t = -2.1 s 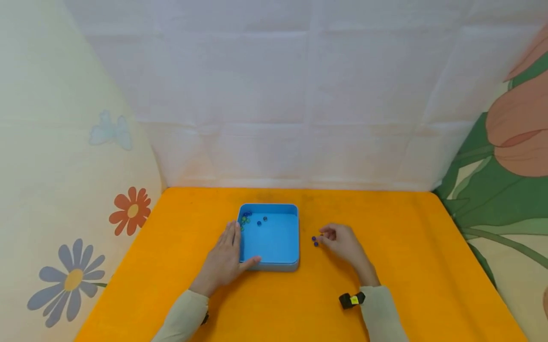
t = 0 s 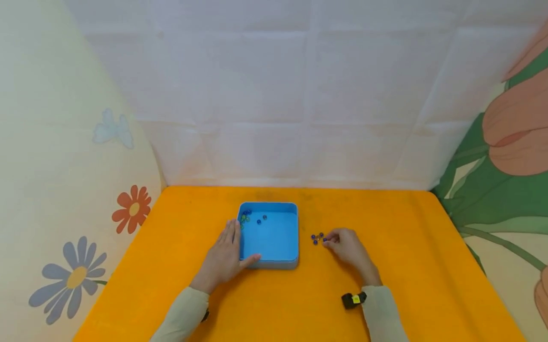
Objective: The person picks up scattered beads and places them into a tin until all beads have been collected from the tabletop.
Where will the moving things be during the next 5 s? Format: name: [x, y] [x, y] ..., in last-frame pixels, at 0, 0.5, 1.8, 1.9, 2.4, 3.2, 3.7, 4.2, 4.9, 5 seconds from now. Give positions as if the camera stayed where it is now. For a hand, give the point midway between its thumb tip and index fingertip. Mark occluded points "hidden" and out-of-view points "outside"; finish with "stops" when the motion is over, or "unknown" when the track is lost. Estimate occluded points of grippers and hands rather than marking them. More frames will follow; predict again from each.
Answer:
small purple tweezers: [330, 238] [326, 233] [301, 213] [299, 211] [288, 209] [271, 205] [264, 206] [259, 210] [263, 208] [265, 207]
dark blue bead: [325, 240] [321, 234] [296, 215] [294, 213] [283, 212] [266, 208] [259, 209] [254, 213] [251, 219] [251, 219]
right hand: [314, 243] [311, 236] [285, 217] [283, 216] [272, 214] [256, 210] [249, 211] [245, 214] [248, 212] [249, 212]

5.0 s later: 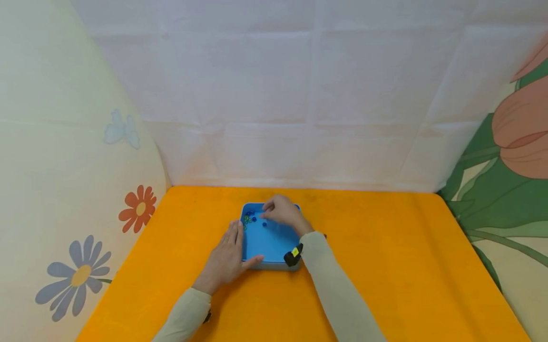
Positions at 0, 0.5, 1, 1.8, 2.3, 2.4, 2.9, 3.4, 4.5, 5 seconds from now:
small purple tweezers: [268, 208] [293, 206] [317, 223] [329, 234] [329, 234] [329, 235] [329, 235] [330, 235] [331, 232] [325, 228]
right hand: [252, 213] [277, 210] [301, 224] [314, 237] [314, 238] [313, 238] [314, 239] [314, 239] [314, 236] [310, 231]

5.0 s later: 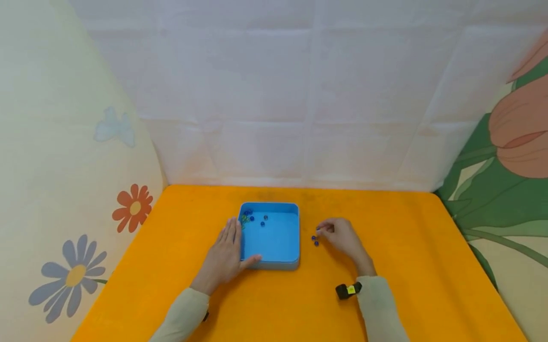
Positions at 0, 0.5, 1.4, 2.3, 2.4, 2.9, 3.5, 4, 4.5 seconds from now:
small purple tweezers: [323, 227] [314, 219] [300, 211] [279, 204] [276, 203] [267, 203] [262, 205] [263, 205] [269, 203]
dark blue bead: [318, 228] [309, 220] [295, 213] [274, 206] [271, 205] [262, 205] [257, 208] [253, 216] [253, 216]
right hand: [308, 230] [297, 224] [282, 216] [263, 208] [261, 208] [252, 209] [248, 210] [248, 209] [253, 206]

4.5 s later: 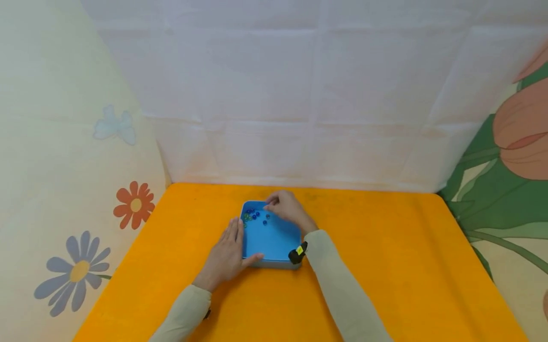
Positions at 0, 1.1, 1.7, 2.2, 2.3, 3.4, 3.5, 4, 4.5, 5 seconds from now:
small purple tweezers: [271, 202] [313, 216] [325, 235] [326, 236] [326, 236] [326, 236] [325, 236] [323, 227] [314, 217] [304, 210]
translucent amber bead: hidden hidden hidden [320, 237] [320, 237] [321, 237] [320, 236] [317, 228] [309, 218] [299, 212]
right hand: [256, 205] [297, 218] [309, 237] [310, 239] [310, 239] [310, 239] [310, 238] [307, 230] [298, 220] [286, 213]

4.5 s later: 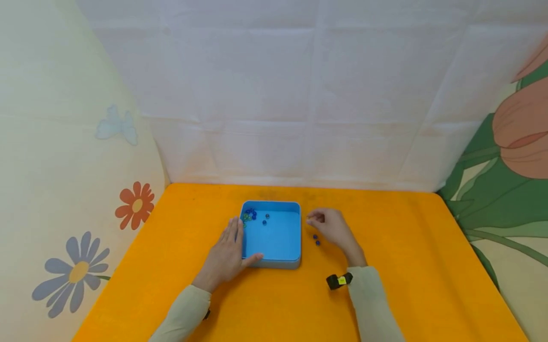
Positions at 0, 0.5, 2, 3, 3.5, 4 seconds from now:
small purple tweezers: [314, 217] [304, 209] [280, 201] [262, 207] stops
translucent amber bead: [309, 218] [299, 211] [275, 203] [257, 211] [255, 215] [256, 223]
right hand: [298, 220] [286, 212] [264, 205] [247, 212] stops

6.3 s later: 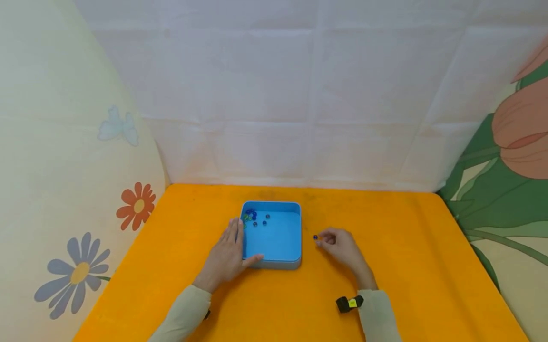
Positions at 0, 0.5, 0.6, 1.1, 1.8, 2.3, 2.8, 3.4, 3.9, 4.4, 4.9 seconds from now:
small purple tweezers: [323, 239] [324, 242] [324, 241] [323, 241] [324, 241] [323, 240] [321, 230] [306, 215] [295, 206] [287, 204] [281, 203]
dark blue bead: [318, 243] [318, 243] [318, 243] [318, 242] [318, 242] [318, 241] [315, 231] [301, 216] [290, 207] [282, 205] [276, 204]
right hand: [308, 241] [309, 246] [309, 247] [308, 247] [308, 247] [308, 244] [305, 234] [290, 219] [280, 209] [271, 208] [265, 207]

